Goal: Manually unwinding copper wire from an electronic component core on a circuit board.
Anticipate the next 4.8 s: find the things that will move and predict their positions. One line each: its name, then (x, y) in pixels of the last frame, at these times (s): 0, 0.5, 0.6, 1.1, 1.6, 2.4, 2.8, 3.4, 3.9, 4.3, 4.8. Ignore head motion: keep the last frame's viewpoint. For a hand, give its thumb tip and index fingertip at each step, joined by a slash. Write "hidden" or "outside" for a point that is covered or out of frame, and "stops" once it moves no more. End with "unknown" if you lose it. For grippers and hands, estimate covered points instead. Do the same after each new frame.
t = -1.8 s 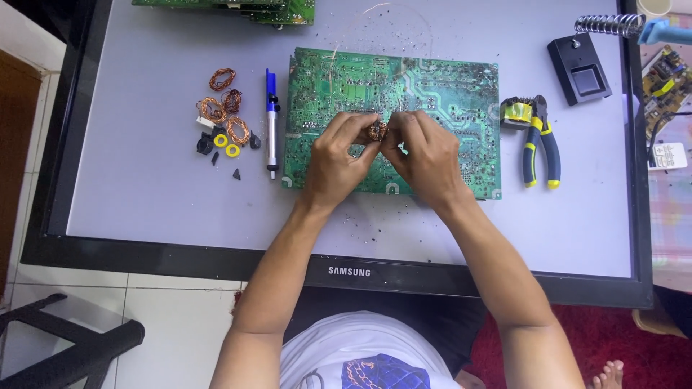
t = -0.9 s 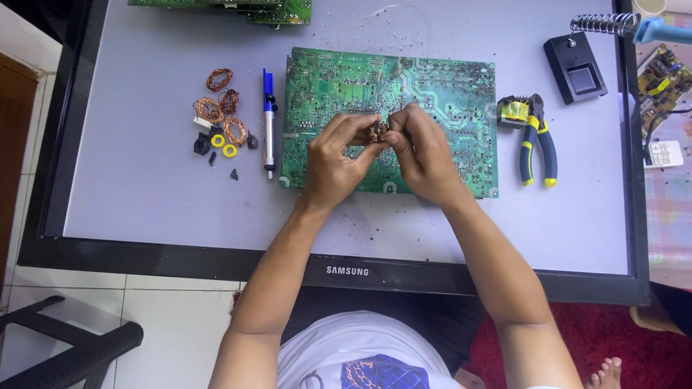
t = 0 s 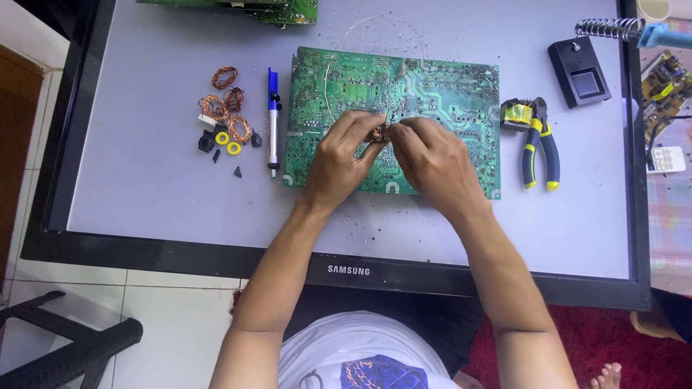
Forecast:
copper-wound toroidal coil: (379, 134) (380, 138) (382, 138) (376, 127) (376, 125) (388, 134) (379, 126) (380, 129) (379, 126) (371, 122) (367, 119)
left hand: (384, 142)/(387, 117) (383, 147)/(391, 120) (384, 148)/(392, 121) (386, 140)/(378, 111) (385, 138)/(379, 107) (391, 145)/(392, 115) (379, 136)/(380, 106) (382, 138)/(384, 106) (384, 136)/(381, 105) (379, 133)/(372, 102) (378, 132)/(370, 102)
right hand: (395, 135)/(389, 130) (395, 135)/(388, 129) (404, 131)/(394, 126) (405, 132)/(403, 129) (395, 138)/(396, 142) (397, 130)/(386, 138) (407, 132)/(393, 109) (394, 147)/(391, 149) (395, 151)/(402, 171) (388, 152)/(406, 140) (409, 126)/(395, 121)

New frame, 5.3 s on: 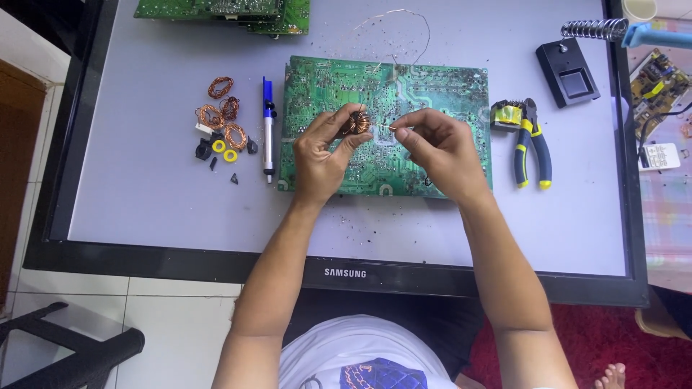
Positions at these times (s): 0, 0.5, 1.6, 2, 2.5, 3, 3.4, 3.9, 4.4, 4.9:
copper-wound toroidal coil: (358, 122) (354, 120) (376, 132) (374, 134) (370, 130) (374, 130) (361, 122) (358, 121) (361, 125) (363, 126)
left hand: (367, 134)/(357, 104) (363, 136)/(353, 106) (384, 145)/(379, 115) (379, 144)/(378, 114) (376, 140)/(371, 109) (378, 141)/(374, 109) (368, 134)/(359, 103) (370, 135)/(358, 104) (371, 137)/(362, 108) (372, 138)/(365, 107)
right hand: (395, 134)/(392, 126) (406, 146)/(398, 144) (391, 136)/(382, 128) (390, 148)/(385, 132) (366, 161)/(377, 160) (376, 143)/(391, 163) (393, 153)/(375, 170) (402, 128)/(390, 123) (415, 112)/(404, 116) (397, 131)/(394, 122)

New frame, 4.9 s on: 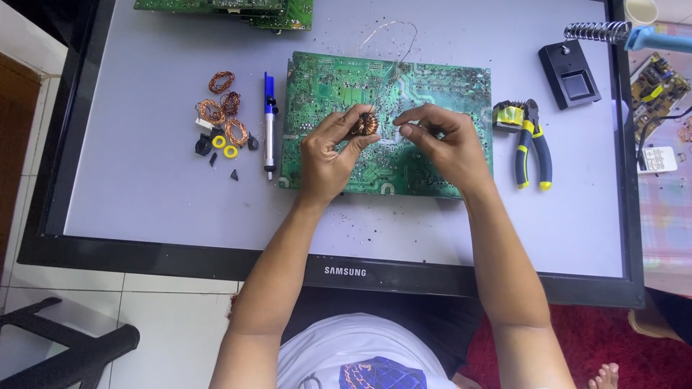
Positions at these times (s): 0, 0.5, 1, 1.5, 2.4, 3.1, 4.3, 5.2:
left hand: (375, 136)/(368, 105) (384, 142)/(381, 113) (378, 140)/(376, 111) (373, 141)/(374, 110) (370, 128)/(359, 99) (364, 128)/(354, 99) (384, 147)/(377, 114) (385, 144)/(378, 112)
right hand: (399, 130)/(397, 121) (393, 127)/(390, 123) (395, 127)/(396, 116) (375, 145)/(383, 144) (379, 153)/(381, 165) (371, 159)/(362, 164) (395, 122)/(391, 115) (392, 131)/(386, 127)

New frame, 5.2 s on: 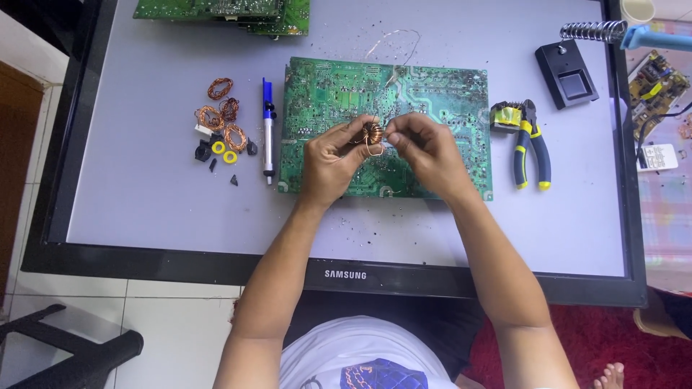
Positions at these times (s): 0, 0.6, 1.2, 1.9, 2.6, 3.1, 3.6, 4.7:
copper-wound toroidal coil: (372, 133) (368, 132) (355, 123) (354, 122) (377, 140) (370, 135) stops
left hand: (383, 147)/(374, 115) (376, 146)/(367, 115) (364, 132)/(354, 104) (370, 135)/(356, 107) (384, 151)/(380, 123) (374, 145)/(369, 109) (373, 143)/(364, 120) (385, 148)/(369, 123)
right hand: (389, 134)/(383, 130) (363, 150)/(366, 140) (362, 191)/(364, 176) (392, 135)/(384, 128) (386, 138)/(384, 136) (373, 152)/(377, 132) (374, 152)/(369, 152) (367, 147)/(366, 144)

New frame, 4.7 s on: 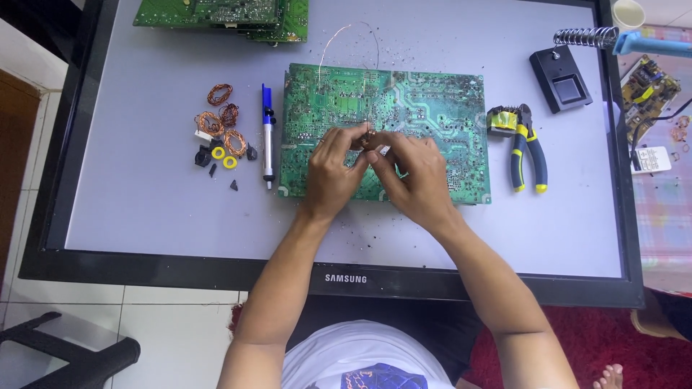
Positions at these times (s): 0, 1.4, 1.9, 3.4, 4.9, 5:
copper-wound toroidal coil: (367, 139) (312, 113) (331, 117) (374, 144) (375, 141) (363, 135)
left hand: (384, 151)/(368, 127) (332, 120)/(311, 104) (345, 126)/(325, 107) (386, 158)/(377, 131) (384, 152)/(375, 128) (375, 145)/(362, 121)
right hand: (366, 151)/(366, 148) (372, 171)/(385, 155) (395, 146)/(384, 147) (393, 128)/(390, 138) (381, 163)/(393, 180) (382, 151)/(380, 174)

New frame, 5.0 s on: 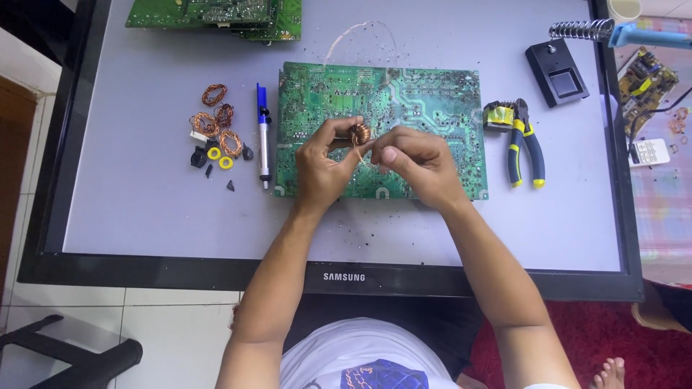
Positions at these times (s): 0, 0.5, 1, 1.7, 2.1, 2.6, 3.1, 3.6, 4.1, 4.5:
copper-wound toroidal coil: (359, 134) (345, 126) (339, 121) (324, 117) (345, 126) (364, 137) (367, 142) (364, 139) (367, 142) (355, 134)
left hand: (371, 144)/(358, 120) (362, 136)/(342, 115) (358, 132)/(338, 115) (341, 126)/(321, 108) (365, 139)/(346, 116) (381, 151)/(367, 125) (380, 156)/(373, 129) (377, 152)/(371, 129) (379, 154)/(373, 130) (369, 149)/(362, 122)
right hand: (378, 149)/(377, 173) (375, 176)/(404, 188) (400, 135)/(389, 132) (422, 138)/(400, 144) (427, 114)/(421, 105) (403, 128)/(396, 123) (398, 132)/(388, 130) (384, 141)/(377, 134) (376, 146)/(376, 144) (386, 138)/(385, 132)

